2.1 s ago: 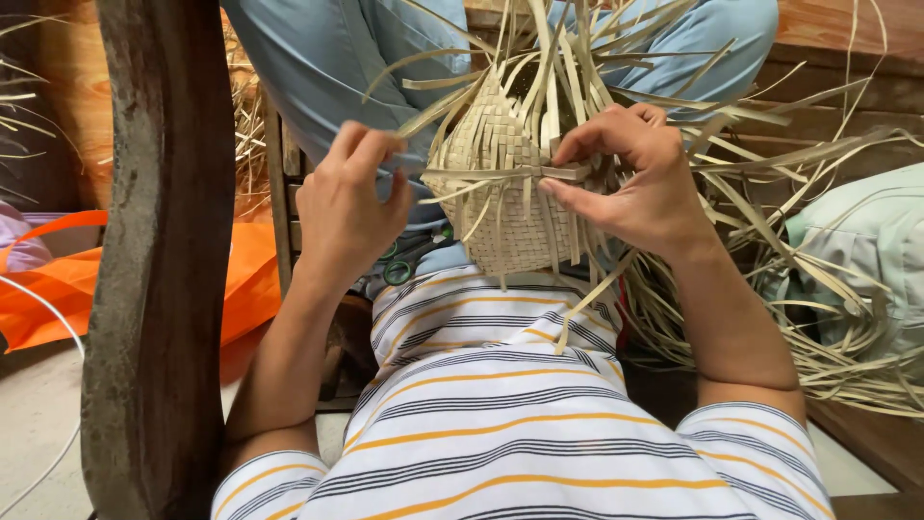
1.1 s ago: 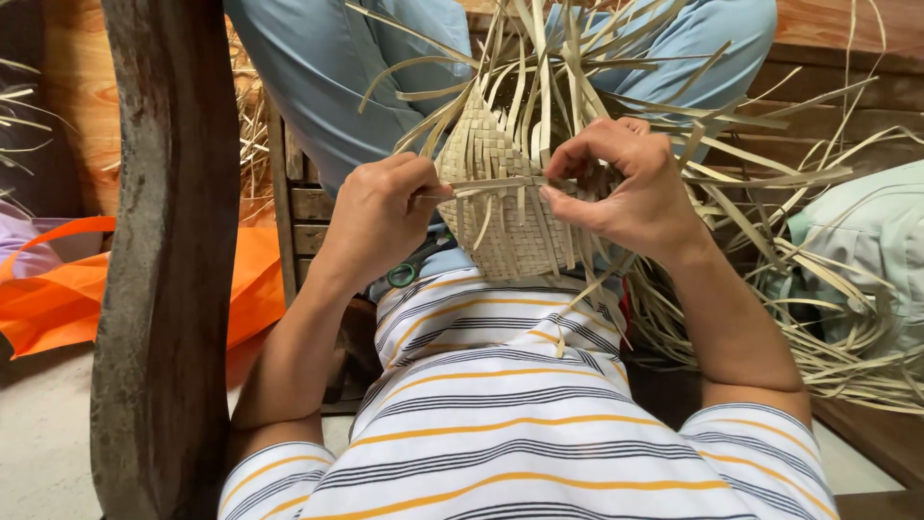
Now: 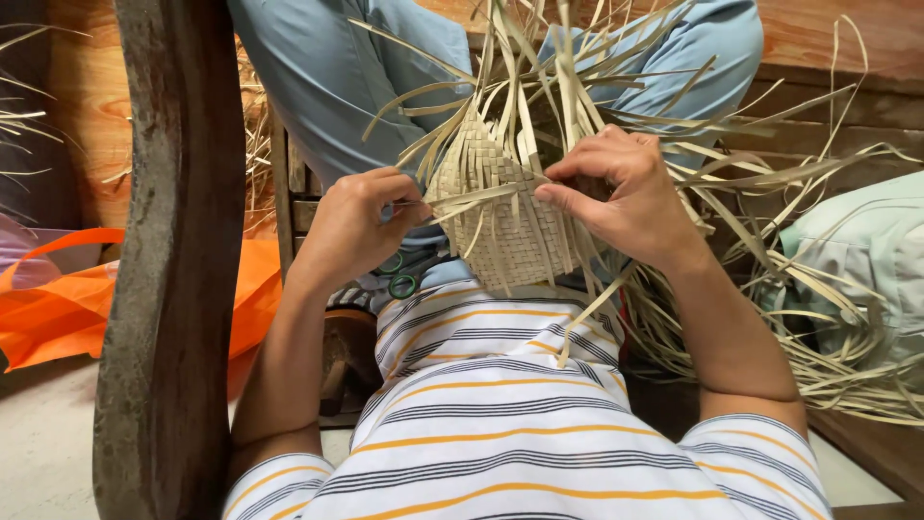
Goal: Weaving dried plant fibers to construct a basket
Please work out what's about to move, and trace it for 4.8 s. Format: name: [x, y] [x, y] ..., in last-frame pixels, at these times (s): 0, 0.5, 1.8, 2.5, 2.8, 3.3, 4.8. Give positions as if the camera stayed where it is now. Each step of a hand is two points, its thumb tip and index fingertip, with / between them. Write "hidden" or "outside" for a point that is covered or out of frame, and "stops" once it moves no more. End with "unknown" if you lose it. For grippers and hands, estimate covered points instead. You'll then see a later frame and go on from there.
partly woven straw basket: [505, 198] [502, 185] [505, 192] [500, 187] [508, 188] [512, 192] [527, 174]
pink-handled weaving tool: [400, 207] [354, 225] [405, 207] [390, 202] [394, 202] [399, 204] [446, 169]
left hand: [423, 209]/[415, 218] [407, 247]/[395, 254] [494, 192]/[465, 179] [448, 165]/[453, 184] [479, 165]/[466, 178] [451, 172]/[459, 190] [513, 148]/[507, 152]
right hand: [540, 187]/[546, 183] [530, 164]/[554, 108] [502, 164]/[503, 155] [511, 150]/[542, 141] [514, 150]/[546, 140] [510, 150]/[539, 141] [594, 268]/[616, 131]

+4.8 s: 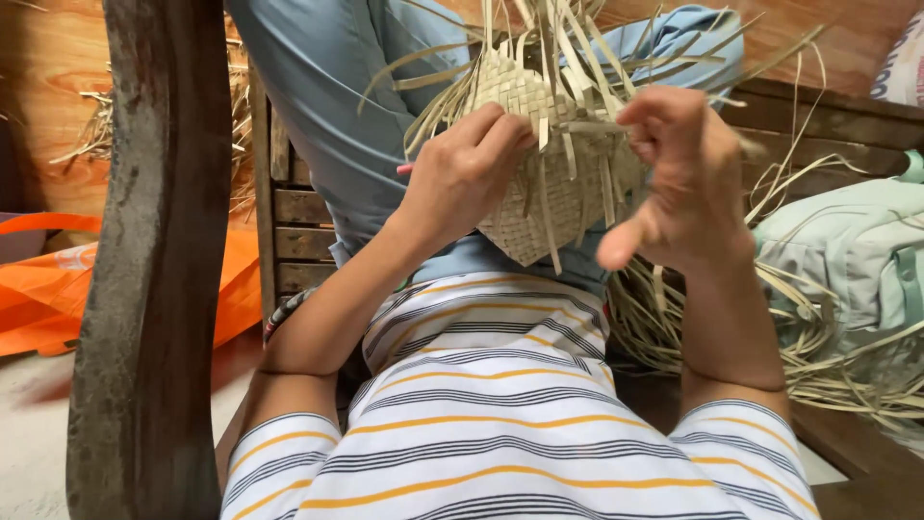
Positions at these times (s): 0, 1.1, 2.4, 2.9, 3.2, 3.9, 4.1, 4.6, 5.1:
partly woven straw basket: [537, 162] [528, 162] [501, 176] [507, 175] [511, 175] stops
pink-handled weaving tool: [455, 155] [448, 155] [473, 86] [471, 133] [470, 159] [468, 215] [452, 184] [457, 174] hidden
left hand: [525, 135]/[519, 140] [517, 142]/[525, 132] [512, 134]/[503, 123] [480, 150]/[478, 155] [457, 181]/[481, 177] [520, 208]/[479, 210] [489, 164]/[484, 154] [505, 174]/[490, 175] [394, 178]/[401, 185]
right hand: [611, 255]/[632, 121] [597, 79]/[637, 127] [528, 106]/[563, 127] [523, 176]/[546, 89] [518, 152]/[527, 82] [526, 149]/[536, 95] [527, 150]/[534, 94] [518, 158]/[529, 125] [532, 169]/[537, 142]

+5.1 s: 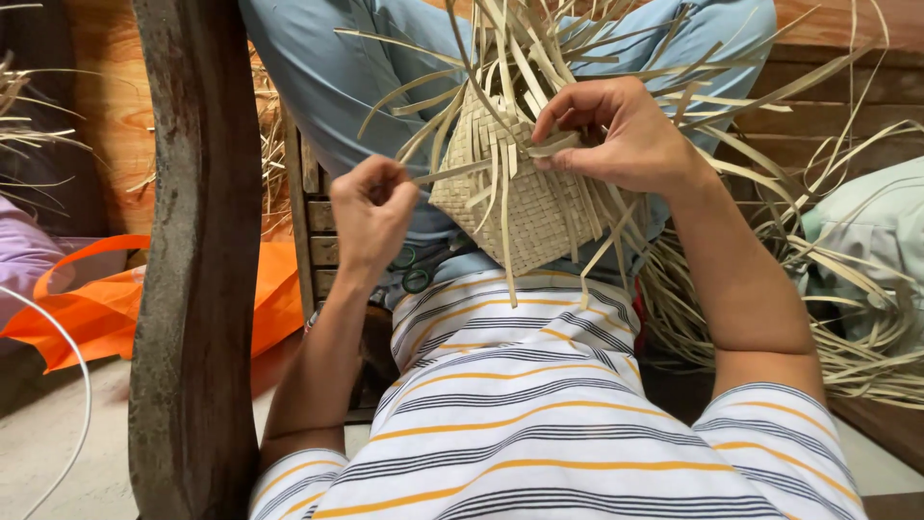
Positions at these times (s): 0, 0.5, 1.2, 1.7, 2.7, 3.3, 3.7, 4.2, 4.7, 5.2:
partly woven straw basket: [520, 178] [524, 181] [526, 176] [540, 169] [555, 171] [546, 169] [556, 161] [552, 163] [545, 164] [560, 162]
pink-handled weaving tool: hidden hidden hidden [469, 238] hidden hidden [477, 230] [488, 213] [485, 212] [435, 225]
left hand: [406, 185]/[412, 192] [352, 203]/[354, 217] [421, 199]/[434, 167] [593, 265]/[576, 271] [512, 205]/[504, 195] [490, 194]/[489, 198] [557, 212]/[567, 193] [578, 214]/[578, 214] [573, 218]/[576, 215] [590, 195]/[587, 176]
right hand: [535, 168]/[538, 141] [538, 161]/[539, 143] [540, 179]/[542, 99] [573, 234]/[561, 168] [593, 160]/[585, 164] [570, 176]/[579, 182] [565, 174]/[576, 181] [561, 170]/[572, 179] [546, 167]/[565, 172] [576, 174]/[588, 161]

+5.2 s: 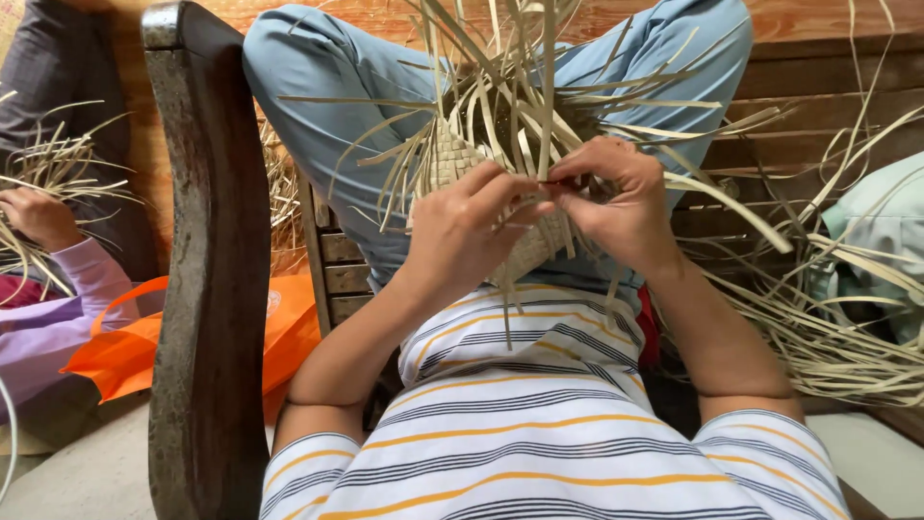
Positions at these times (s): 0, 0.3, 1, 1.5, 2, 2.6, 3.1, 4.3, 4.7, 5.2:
partly woven straw basket: [505, 181] [477, 196] [478, 227] [478, 227] [478, 227] [478, 227] [493, 184] [495, 194] [503, 195] [507, 189]
pink-handled weaving tool: [407, 247] [383, 256] [326, 320] hidden hidden hidden [370, 306] [477, 209] [483, 210] [465, 223]
green-handled scissors: [415, 286] [420, 289] [427, 295] [384, 255] [410, 153] [462, 341] [463, 287] hidden hidden hidden
long dried fiber strip: hidden hidden outside [488, 22] [403, 64] [511, 60] [523, 48] [475, 86] [487, 93] [505, 80]
left hand: [542, 209]/[536, 191] [477, 247]/[461, 232] [388, 322]/[392, 310] [414, 288]/[389, 215] [439, 218]/[405, 151] [421, 359]/[460, 298] [420, 307]/[424, 275] [469, 212]/[490, 203] [474, 209]/[500, 203] [493, 203]/[511, 198]
right hand: [536, 190]/[544, 177] [534, 175]/[550, 172] [590, 53]/[580, 59] [488, 146]/[469, 135] [449, 172]/[434, 165] [505, 154]/[483, 59] [559, 129]/[542, 119] [522, 172]/[520, 178] [522, 181]/[523, 186] [531, 170]/[525, 172]

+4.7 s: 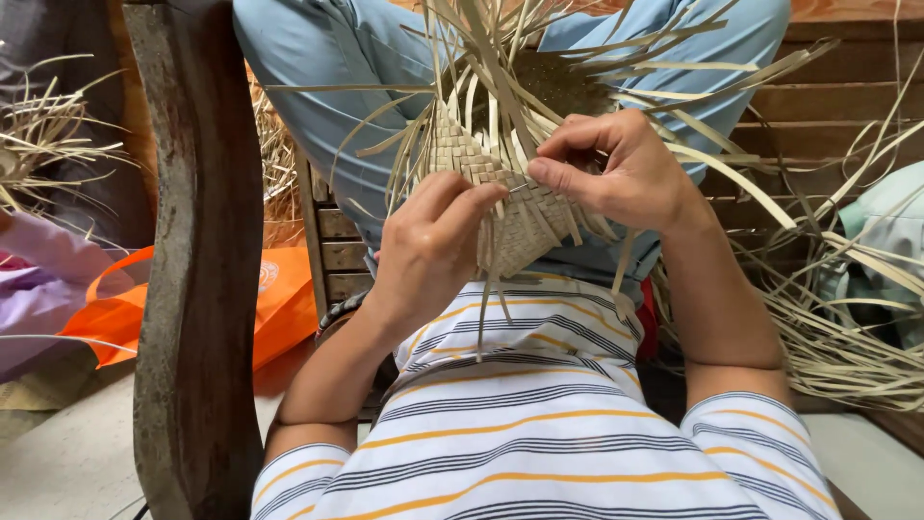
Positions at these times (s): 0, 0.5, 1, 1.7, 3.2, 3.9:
partly woven straw basket: [505, 185] [510, 179] [497, 185] [457, 183] [479, 198] [478, 199]
pink-handled weaving tool: [484, 199] [464, 212] [444, 211] [421, 202] [381, 192] [405, 191]
long dried fiber strip: [494, 69] [514, 55] [510, 11] hidden hidden hidden
left hand: [473, 197]/[502, 193] [495, 192]/[514, 187] [496, 192]/[519, 185] [477, 175]/[489, 171] [454, 177]/[463, 164] [482, 167]/[465, 162]
right hand: [527, 169]/[528, 174] [537, 157]/[531, 159] [458, 51]/[471, 11] [568, 153]/[589, 157] [540, 180]/[550, 183] [516, 192]/[521, 188]

